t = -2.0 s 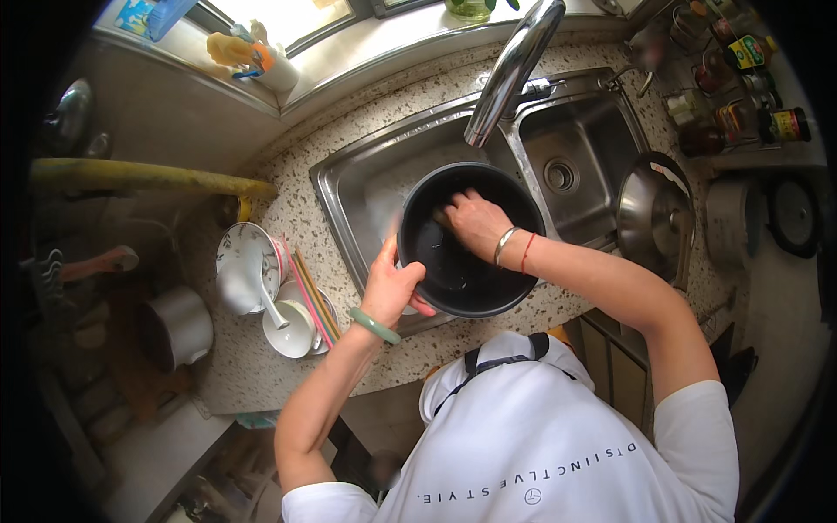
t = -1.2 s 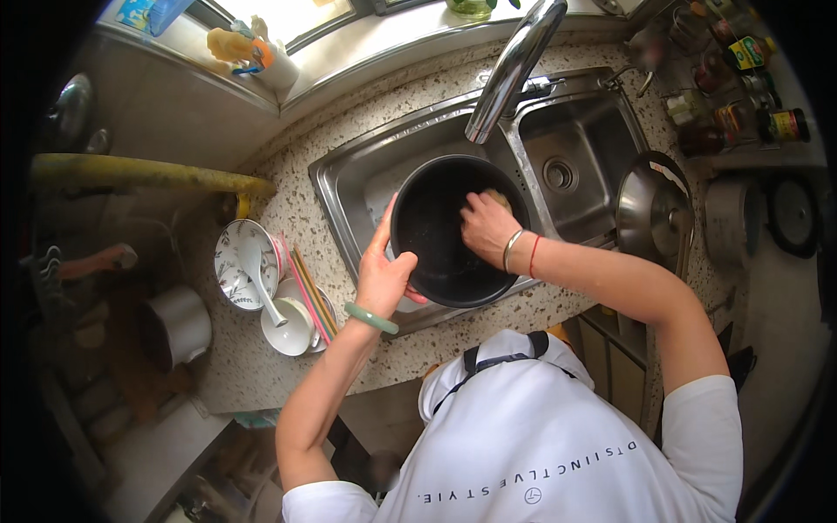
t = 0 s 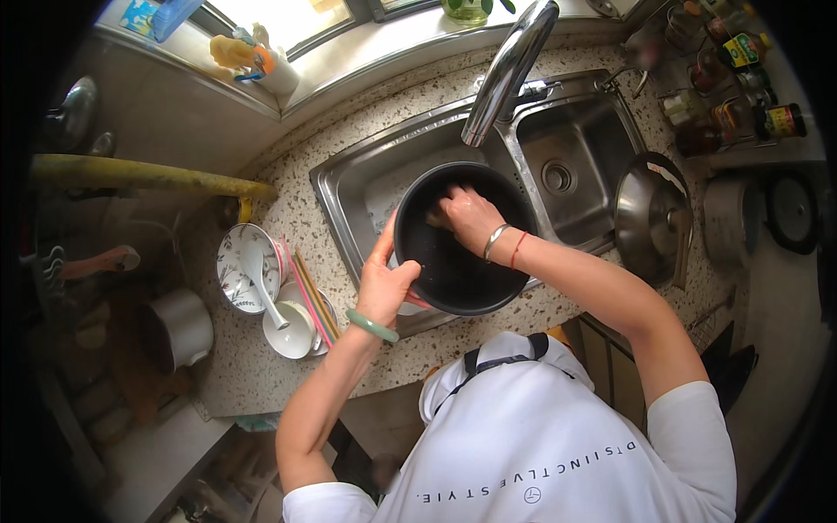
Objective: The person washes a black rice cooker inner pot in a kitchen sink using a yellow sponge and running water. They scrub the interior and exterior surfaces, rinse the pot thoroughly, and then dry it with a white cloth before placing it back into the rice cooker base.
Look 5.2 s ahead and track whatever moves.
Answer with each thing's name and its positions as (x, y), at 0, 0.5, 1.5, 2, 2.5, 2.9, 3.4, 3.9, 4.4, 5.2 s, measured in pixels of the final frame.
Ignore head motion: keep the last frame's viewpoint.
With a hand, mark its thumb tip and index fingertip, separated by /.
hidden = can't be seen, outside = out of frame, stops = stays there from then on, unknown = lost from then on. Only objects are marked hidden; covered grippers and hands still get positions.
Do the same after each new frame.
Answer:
black rice cooker inner pot: (464, 239) (461, 240) (455, 231) (464, 230) (475, 224) (471, 232) (471, 233) (462, 236) (461, 243) (450, 227)
yellow sponge: (438, 216) (486, 207) (434, 215) (420, 249) (429, 212) (438, 205) (440, 205) (439, 233) (480, 209) (417, 273)
left hand: (417, 271)/(401, 208) (411, 268)/(399, 209) (413, 267)/(394, 213) (415, 257)/(398, 207) (426, 259)/(410, 204) (424, 268)/(406, 214) (428, 273)/(408, 218) (415, 272)/(395, 215) (411, 271)/(398, 210) (400, 251)/(390, 198)
right hand: (447, 222)/(445, 216) (475, 257)/(475, 254) (434, 208)/(433, 197) (422, 249)/(415, 229) (426, 197)/(430, 193) (437, 185)/(437, 185) (439, 189)/(436, 188) (435, 218)/(435, 217) (472, 256)/(472, 254) (426, 277)/(414, 265)

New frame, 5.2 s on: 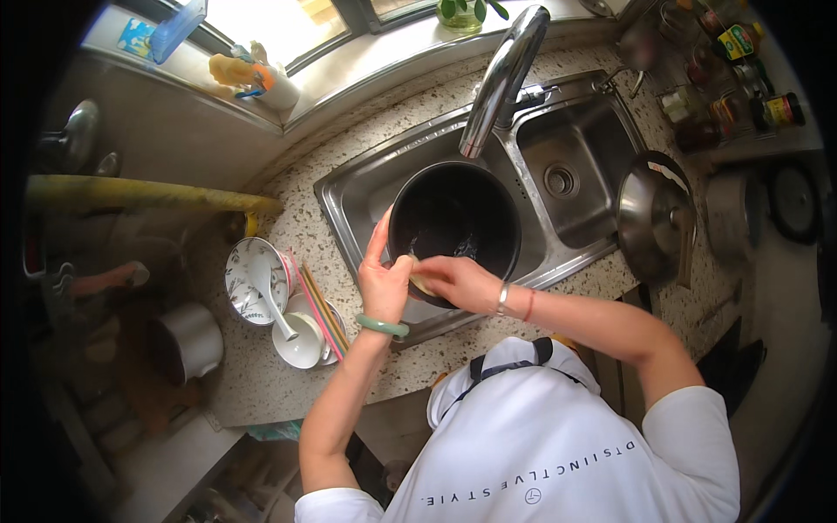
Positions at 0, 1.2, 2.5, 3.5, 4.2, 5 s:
black rice cooker inner pot: (454, 235) (463, 251) (465, 247) (464, 243) (467, 233) (450, 243)
yellow sponge: (422, 281) (476, 216) hidden (490, 209) (423, 246) (479, 191)
left hand: (405, 260)/(394, 208) (415, 269)/(411, 215) (414, 260)/(407, 212) (418, 262)/(407, 208) (418, 262)/(396, 216) (402, 263)/(388, 215)
right hand: (432, 284)/(420, 273) (486, 248)/(483, 243) (425, 272)/(423, 272) (475, 244)/(475, 237) (422, 235)/(414, 228) (480, 238)/(479, 232)

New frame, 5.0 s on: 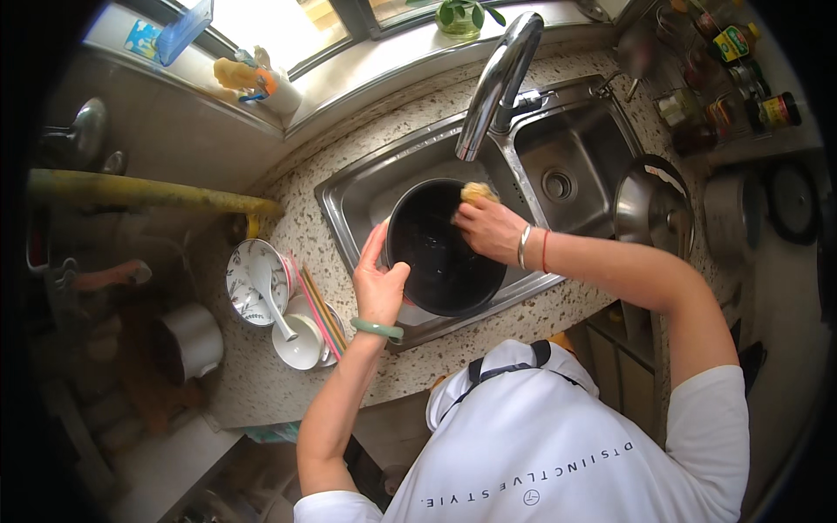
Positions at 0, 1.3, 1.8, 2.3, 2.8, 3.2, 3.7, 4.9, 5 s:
black rice cooker inner pot: (447, 247) (391, 211) (382, 206) (442, 211) (469, 204) (470, 196) (462, 206) (439, 207) (424, 199)
yellow sponge: (476, 196) (518, 193) (491, 237) (505, 239) stops
chrome faucet handle: (530, 102) (530, 102) (530, 102) (530, 102) (532, 100) (531, 85) stops
left hand: (401, 267)/(387, 220) (369, 262)/(382, 221) (343, 247)/(323, 203) (398, 244)/(376, 203) (430, 241)/(409, 197) (432, 232)/(409, 184) (422, 241)/(402, 191) (403, 239)/(403, 183) (401, 237)/(406, 184)
right hand: (477, 242)/(476, 236) (516, 140)/(516, 181) (488, 206)/(496, 227) (495, 183)/(503, 173) (545, 91)/(549, 117) (469, 142)/(457, 148) (496, 234)/(494, 225) (408, 227)/(396, 224) (414, 217)/(402, 214)

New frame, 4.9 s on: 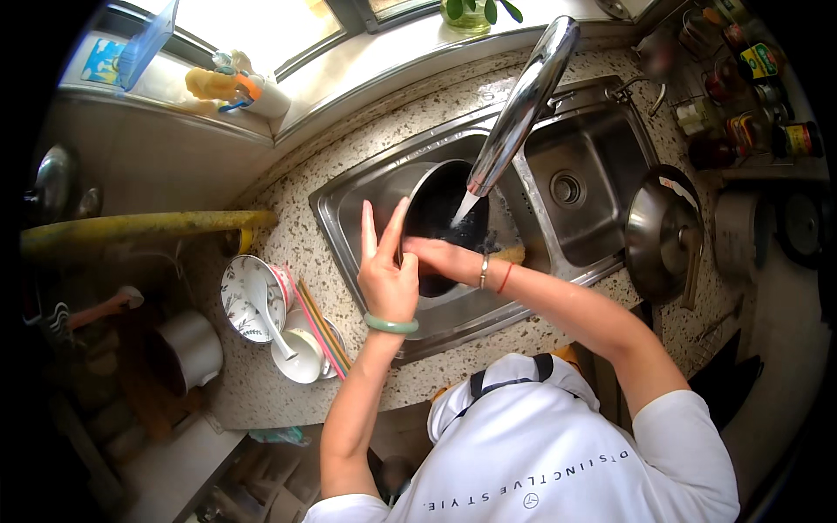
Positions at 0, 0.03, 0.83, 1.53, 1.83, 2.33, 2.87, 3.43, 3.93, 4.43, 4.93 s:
black rice cooker inner pot: (442, 226) (426, 218) (420, 226) (457, 222) (459, 221) (458, 219) (472, 219) (472, 235) (482, 293) (495, 344) (501, 353)
yellow sponge: (510, 254) (510, 254) (510, 254) (525, 239) (532, 232) (543, 221) (465, 246) (448, 259) (446, 286) (478, 357) (491, 362)
left hand: (403, 259)/(402, 202) (401, 258)/(406, 203) (376, 259)/(357, 212) (411, 251)/(397, 205) (410, 254)/(395, 201) (413, 250)/(399, 196) (425, 249)/(412, 193) (418, 259)/(409, 202) (419, 310)/(422, 243) (428, 349)/(445, 285) (434, 353)/(454, 290)
right hand: (408, 243)/(395, 239) (415, 234)/(402, 229) (406, 251)/(397, 249) (503, 262)/(496, 254) (485, 266)/(483, 249) (542, 225)/(548, 207) (561, 98)/(572, 91) (455, 267)/(457, 239) (466, 299)/(464, 291) (500, 372)/(496, 367) (505, 371)/(502, 363)

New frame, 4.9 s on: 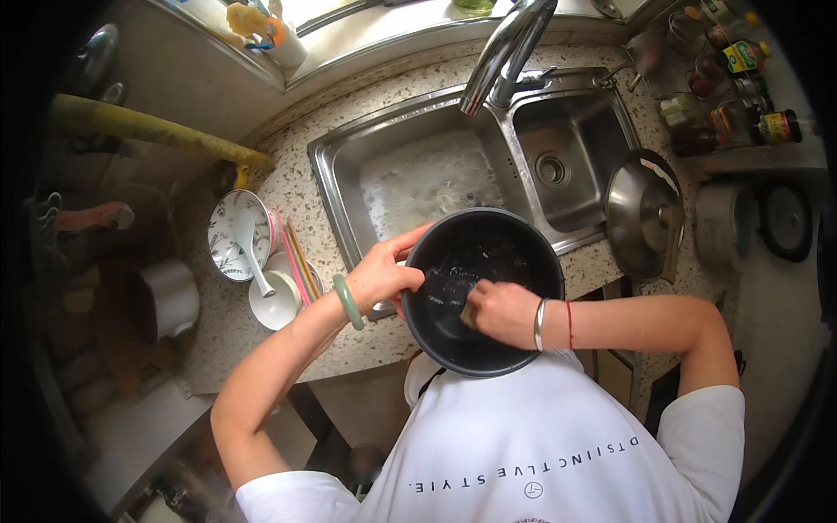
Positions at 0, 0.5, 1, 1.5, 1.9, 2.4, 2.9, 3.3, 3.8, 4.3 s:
black rice cooker inner pot: (483, 292) (481, 303) (480, 313) (483, 320) (484, 315) (482, 309) (489, 312) (482, 309) stops
yellow sponge: (471, 312) (474, 296) (434, 342) (440, 366) (434, 353) (433, 349) (437, 342) (439, 337) (443, 332) (464, 314)
left hand: (415, 283)/(439, 226) (413, 294)/(437, 233) (408, 305)/(434, 241) (409, 311)/(434, 248) (413, 308)/(434, 245) (423, 291)/(438, 240) (421, 298)/(449, 238) (413, 296)/(436, 236) (416, 304)/(439, 241) (409, 305)/(430, 240)
right hand: (485, 320)/(482, 313) (484, 313)/(485, 306) (434, 338)/(433, 333) (440, 359)/(440, 357) (424, 335)/(430, 334) (419, 318)/(415, 312) (509, 343)/(506, 339) (436, 309)/(435, 299) (463, 337)/(455, 328) (472, 316)/(461, 301)

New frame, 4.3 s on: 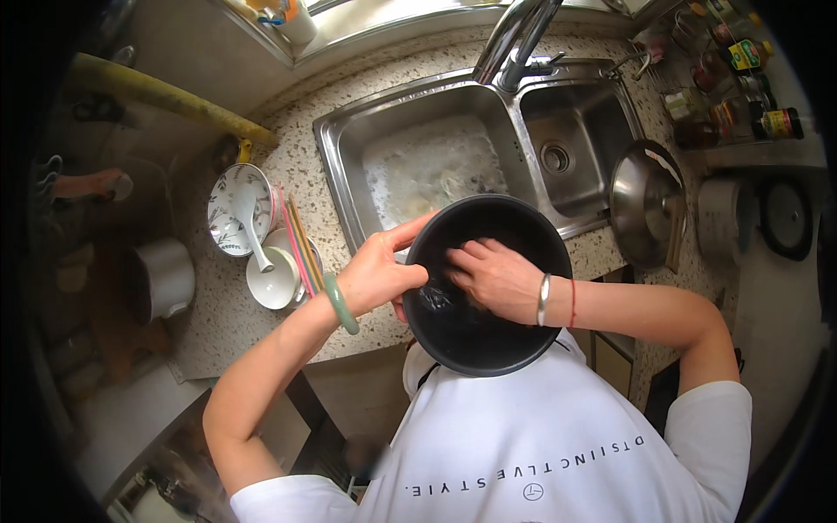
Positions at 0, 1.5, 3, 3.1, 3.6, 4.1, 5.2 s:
yellow sponge: (469, 293) (474, 290) (420, 307) (432, 306) (486, 301) hidden hidden
left hand: (416, 277)/(438, 214) (411, 276)/(431, 213) (414, 284)/(436, 218) (412, 284)/(434, 218) (414, 286)/(437, 220) (412, 285)/(435, 216) (404, 291)/(423, 222)
right hand: (478, 294)/(467, 279) (491, 292)/(479, 269) (432, 310)/(434, 301) (435, 292)/(436, 283) (501, 304)/(497, 298) (435, 298)/(434, 290) (438, 275)/(434, 263)

